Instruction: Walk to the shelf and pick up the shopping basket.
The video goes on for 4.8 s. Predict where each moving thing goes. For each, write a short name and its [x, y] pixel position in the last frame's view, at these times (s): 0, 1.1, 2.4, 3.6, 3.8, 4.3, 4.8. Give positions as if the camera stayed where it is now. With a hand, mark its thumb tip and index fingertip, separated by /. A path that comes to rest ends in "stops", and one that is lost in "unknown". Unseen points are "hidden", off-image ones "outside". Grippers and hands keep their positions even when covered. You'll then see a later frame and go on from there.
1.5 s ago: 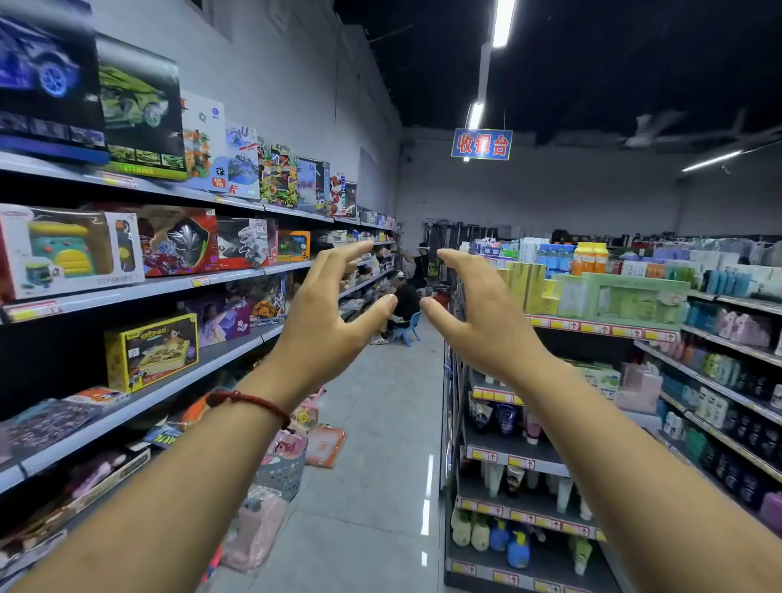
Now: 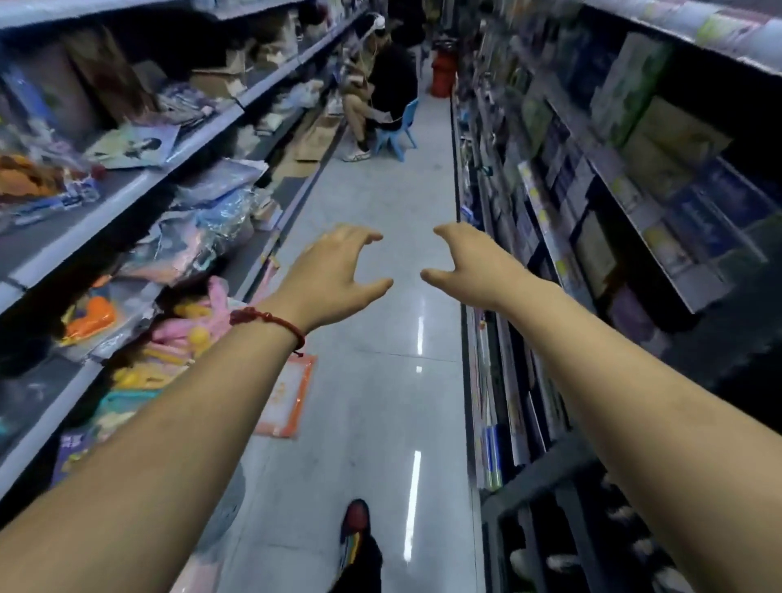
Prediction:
left hand: [390, 279]/[377, 239] [433, 80]/[429, 71] [435, 36]/[433, 34] [422, 17]/[419, 16] [414, 13]/[411, 12] [393, 11]/[387, 11] [389, 11]/[383, 12]
right hand: [422, 269]/[439, 223] [442, 84]/[448, 75] [444, 41]/[447, 39] [429, 22]/[429, 21] [420, 16]/[419, 15] [396, 13]/[391, 13] [387, 13]/[380, 12]

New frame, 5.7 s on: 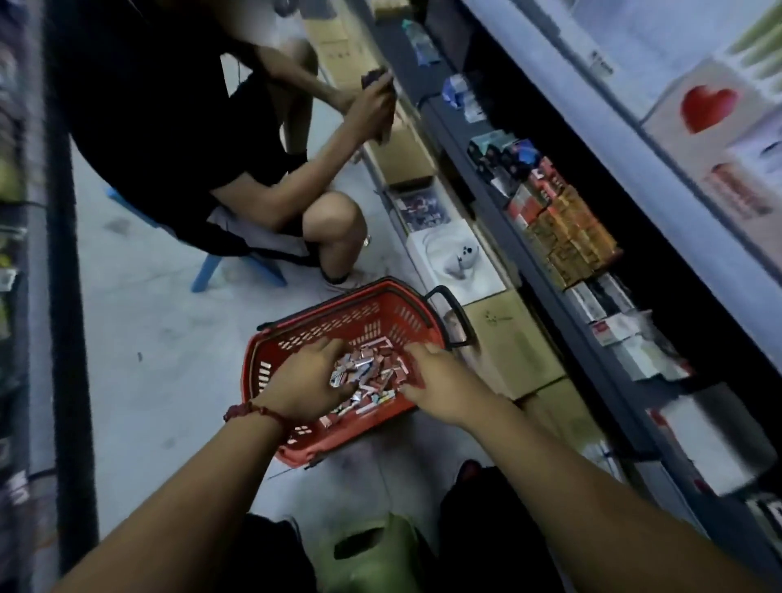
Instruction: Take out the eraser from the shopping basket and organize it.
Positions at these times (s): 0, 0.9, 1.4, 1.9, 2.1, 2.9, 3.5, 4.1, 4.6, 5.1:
bunch of dark pencil lead cases: hidden hidden hidden hidden hidden [349, 382] [342, 388] [359, 369] [375, 365] [372, 376]
pencil lead case with blue cap: hidden hidden hidden hidden hidden hidden hidden [336, 365] [344, 373] [359, 366]
left hand: [357, 386]/[349, 352] [324, 457]/[314, 428] [330, 392]/[324, 373] [325, 388]/[324, 363] [327, 385]/[324, 359] [323, 385]/[320, 367] [320, 394]/[317, 381] [338, 382]/[334, 383] [355, 393]/[351, 387] [366, 396]/[372, 380]
right hand: [400, 387]/[407, 351] [360, 455]/[362, 425] [359, 389]/[361, 371] [355, 384]/[352, 359] [348, 395]/[349, 371] [361, 385]/[351, 364] [361, 382]/[351, 374] [371, 371]/[368, 365] [384, 373]/[390, 372] [385, 366]/[386, 363]

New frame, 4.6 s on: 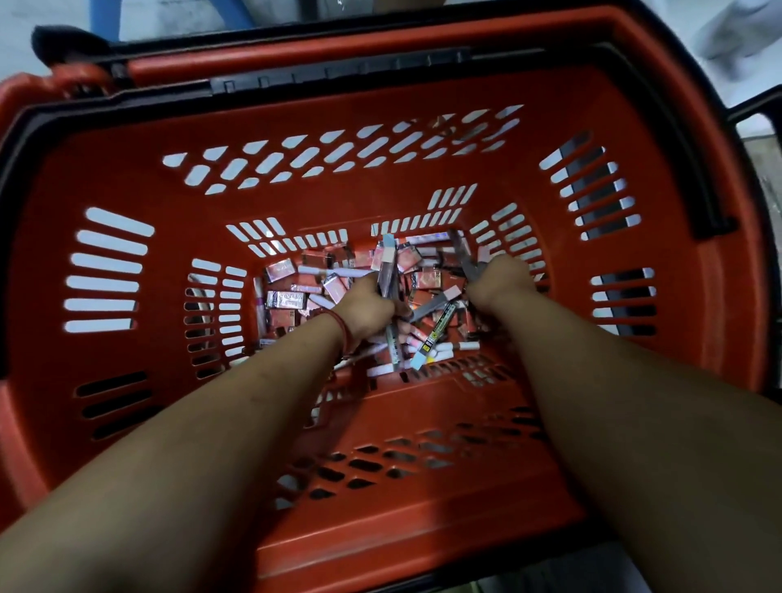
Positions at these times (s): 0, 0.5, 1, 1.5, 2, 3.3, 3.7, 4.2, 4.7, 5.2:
bunch of dark pencil lead cases: [467, 259] [461, 284] [446, 280] stops
pencil lead case with blue cap: [387, 267] [427, 259] [405, 270] stops
bunch of pencil lead cases with pastel caps: hidden hidden hidden [337, 352] [342, 345] [329, 310] [292, 287] [282, 285] [284, 276] [290, 280]
white marker with yellow band: hidden hidden [374, 329] [374, 329] hidden [366, 325] [357, 291] [347, 302] [315, 308] [331, 306]
left hand: [405, 314]/[398, 300] [430, 325]/[448, 292] [334, 361]/[330, 321] [300, 374]/[303, 339] [304, 360]/[309, 317] [309, 310]/[308, 285] [331, 295]/[323, 303] [324, 295]/[314, 303] [306, 287]/[311, 298] [314, 288]/[310, 316]
right hand: [472, 285]/[483, 284] [482, 268]/[485, 263] [394, 322]/[381, 301] [395, 332]/[394, 332] [360, 379]/[373, 353] [355, 346]/[357, 329] [359, 299]/[370, 294] [338, 317]/[344, 306] [317, 327]/[320, 318] [331, 317]/[337, 313]

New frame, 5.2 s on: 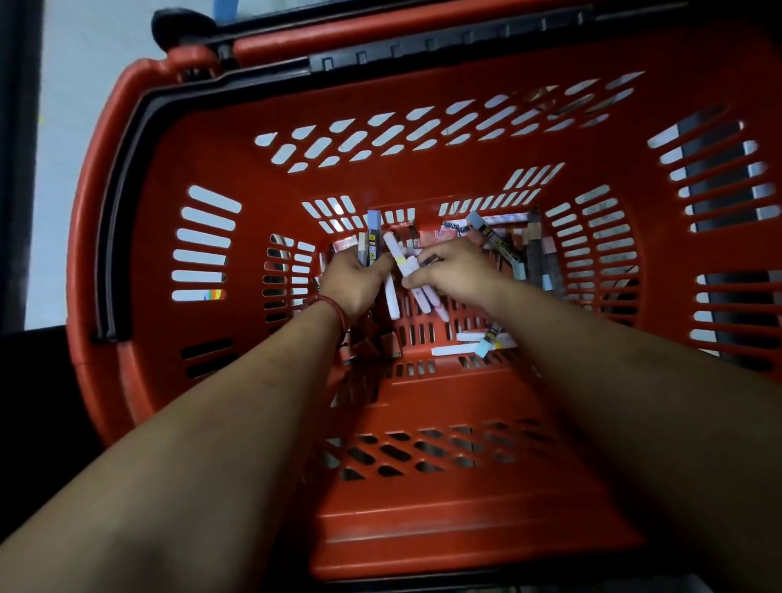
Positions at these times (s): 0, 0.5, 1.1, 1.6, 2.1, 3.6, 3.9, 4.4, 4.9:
bunch of pencil lead cases with pastel caps: [369, 242] [368, 245] [412, 290] [398, 259] [496, 258] [531, 238] [531, 238] [531, 238] hidden
white marker with yellow band: [406, 271] [412, 279] [422, 308] [417, 271] [498, 276] [563, 245] stops
bunch of white markers: [404, 252] [404, 252] [404, 252] [404, 252] [404, 252] [438, 256] [469, 291] [476, 316] [497, 343]
left hand: [392, 252]/[384, 280] [394, 253]/[393, 270] [434, 325]/[420, 315] [437, 284]/[423, 280] [508, 297]/[493, 284] [418, 267]/[422, 250] [452, 301]/[447, 294] [449, 338]/[448, 331] [460, 358]/[453, 359]
right hand: [405, 282]/[411, 279] [409, 289]/[415, 280] [426, 304]/[433, 299] [436, 233]/[433, 267] [479, 242]/[480, 247] [490, 297]/[476, 279] [497, 306]/[487, 292] [487, 287]/[488, 298] [535, 349]/[526, 329]

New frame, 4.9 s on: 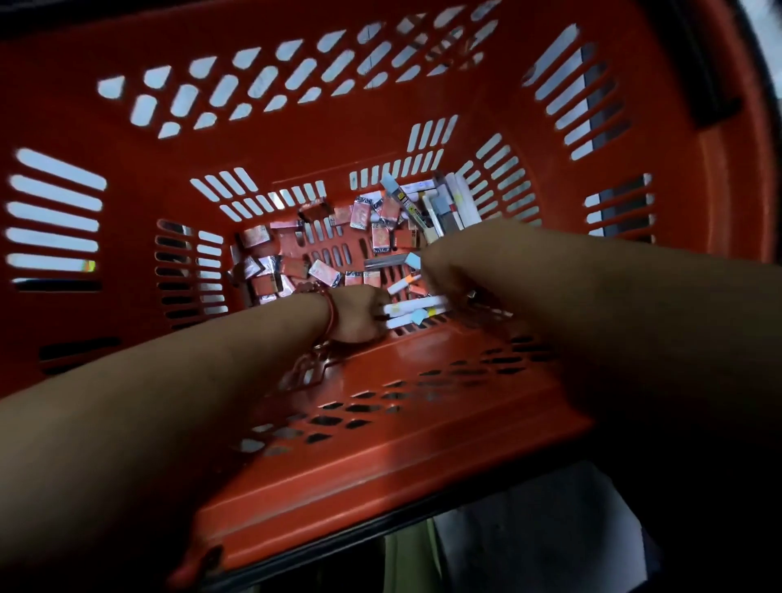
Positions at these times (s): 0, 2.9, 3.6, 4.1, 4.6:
pile of small pink erasers: [308, 259] [308, 259] [307, 250] [307, 246] [319, 244]
bunch of white markers: [415, 307] [460, 239] [453, 241] [451, 241] [455, 236]
left hand: [381, 324]/[372, 324] [444, 288]/[451, 267] unknown
right hand: [452, 312]/[445, 293] [449, 246]/[458, 234] [443, 246]/[456, 239] [438, 245]/[452, 241] [447, 246]/[458, 241]

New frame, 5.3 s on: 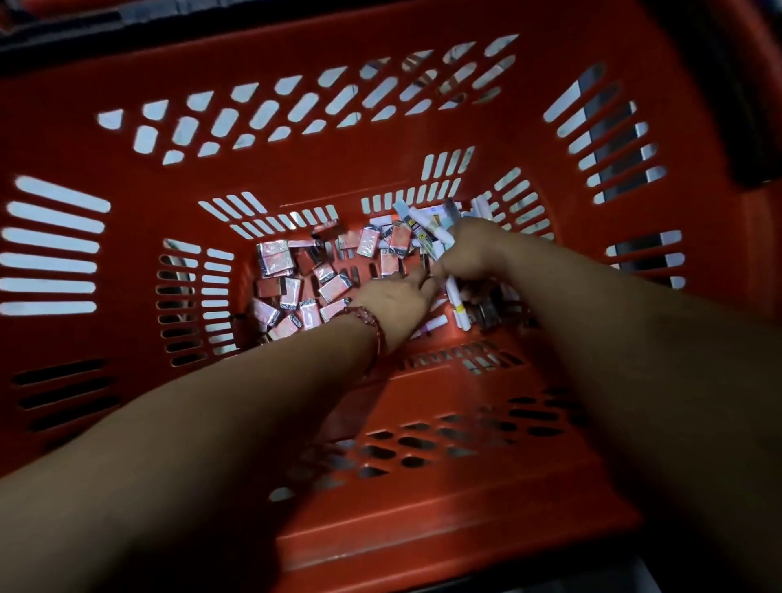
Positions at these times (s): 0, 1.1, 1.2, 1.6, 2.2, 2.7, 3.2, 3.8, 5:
pile of small pink erasers: [312, 281] [312, 281] [316, 268] [305, 278] [312, 278] [302, 290] [296, 276] [287, 318] [291, 300]
bunch of white markers: [448, 271] [462, 278] [461, 274] [453, 265] [449, 258] [447, 260] [448, 258] [447, 262] [422, 292]
white marker with purple band: [425, 328] [414, 344] stops
left hand: [420, 302]/[438, 265] [423, 301]/[448, 268] [411, 292]/[420, 275] [359, 284]/[369, 258] [392, 283]/[430, 263] [357, 283]/[362, 253] [394, 284]/[415, 263] [321, 290]/[329, 261] [399, 308]/[408, 296]
right hand: [441, 282]/[450, 266] [462, 288]/[470, 290] [462, 287]/[470, 291] [443, 250]/[458, 228] [441, 247]/[436, 244] [442, 247]/[430, 241] [437, 247]/[447, 244] [431, 251]/[443, 251] [490, 308]/[484, 290]

